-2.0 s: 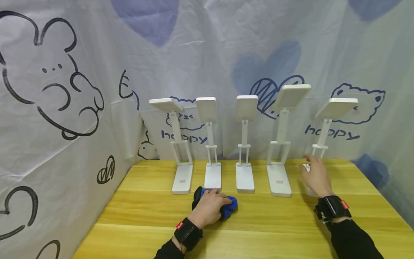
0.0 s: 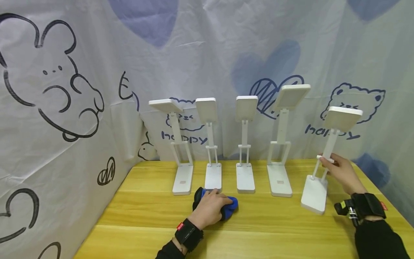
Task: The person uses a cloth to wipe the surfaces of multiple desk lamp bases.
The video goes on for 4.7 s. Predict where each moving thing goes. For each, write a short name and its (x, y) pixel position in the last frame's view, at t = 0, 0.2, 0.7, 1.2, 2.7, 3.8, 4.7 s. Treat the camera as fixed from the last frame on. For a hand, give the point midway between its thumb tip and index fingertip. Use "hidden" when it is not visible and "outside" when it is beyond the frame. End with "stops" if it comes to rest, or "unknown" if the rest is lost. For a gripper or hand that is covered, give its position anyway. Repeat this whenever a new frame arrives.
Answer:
white folding desk lamp: (327, 155) (326, 159) (322, 169) (316, 176) (269, 174) (265, 173) (266, 172)
blue and black cloth: (217, 204) (217, 204) (218, 204) (218, 204) (225, 207) (246, 205) (259, 213)
left hand: (226, 201) (225, 201) (225, 200) (225, 201) (230, 200) (253, 200) (266, 213)
right hand: (312, 156) (313, 159) (308, 168) (300, 178) (258, 174) (254, 172) (254, 172)

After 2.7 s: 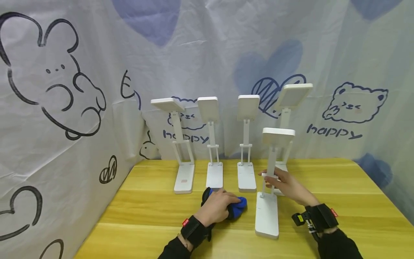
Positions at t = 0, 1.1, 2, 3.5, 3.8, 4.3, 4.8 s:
blue and black cloth: (226, 206) (247, 204) (260, 212) (244, 204) (248, 202) (259, 204) (259, 213)
left hand: (231, 199) (254, 200) (267, 212) (251, 198) (256, 197) (265, 203) (264, 212)

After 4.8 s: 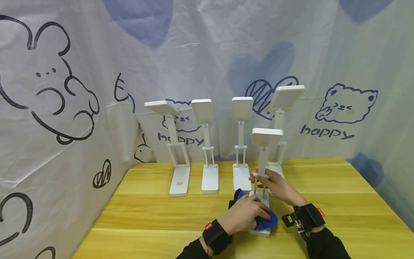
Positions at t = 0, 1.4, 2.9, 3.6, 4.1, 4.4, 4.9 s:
blue and black cloth: (255, 214) (242, 206) (247, 218) (244, 207) (250, 205) (255, 208) (253, 217)
left hand: (260, 213) (249, 200) (250, 217) (250, 203) (258, 202) (263, 207) (253, 216)

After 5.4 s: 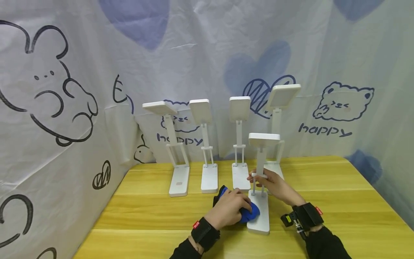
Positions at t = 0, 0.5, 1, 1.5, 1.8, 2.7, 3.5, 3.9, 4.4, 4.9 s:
blue and black cloth: (238, 206) (242, 203) (252, 205) (252, 214) (247, 217) (222, 209) (216, 208) stops
left hand: (243, 207) (250, 199) (258, 203) (255, 212) (249, 214) (227, 202) (223, 198) stops
right hand: (249, 173) (249, 173) (249, 173) (249, 173) (249, 173) (258, 180) (260, 189) (252, 197) (246, 213) (249, 215)

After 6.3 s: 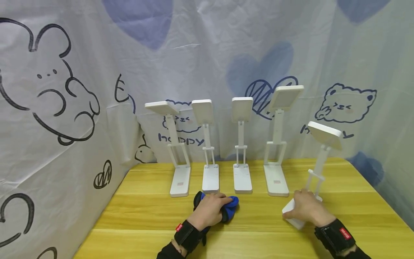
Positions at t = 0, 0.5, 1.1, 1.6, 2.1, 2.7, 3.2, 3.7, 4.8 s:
white folding desk lamp: (318, 172) (321, 166) (319, 156) (313, 150) (308, 144) stops
blue and black cloth: (218, 209) (218, 209) (218, 209) (218, 208) (218, 209) (218, 209) (218, 208) (216, 210) (231, 221)
right hand: (283, 204) (289, 199) (293, 192) (291, 185) (290, 180) (284, 175) (266, 180) (256, 188) (240, 221)

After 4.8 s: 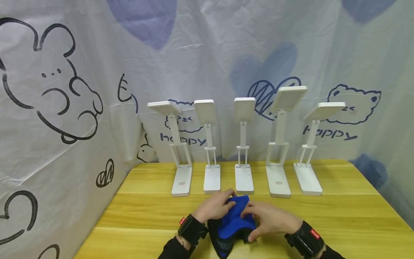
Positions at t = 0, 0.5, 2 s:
blue and black cloth: (232, 222) (233, 222) (244, 225)
left hand: (233, 197) (225, 203) (239, 215)

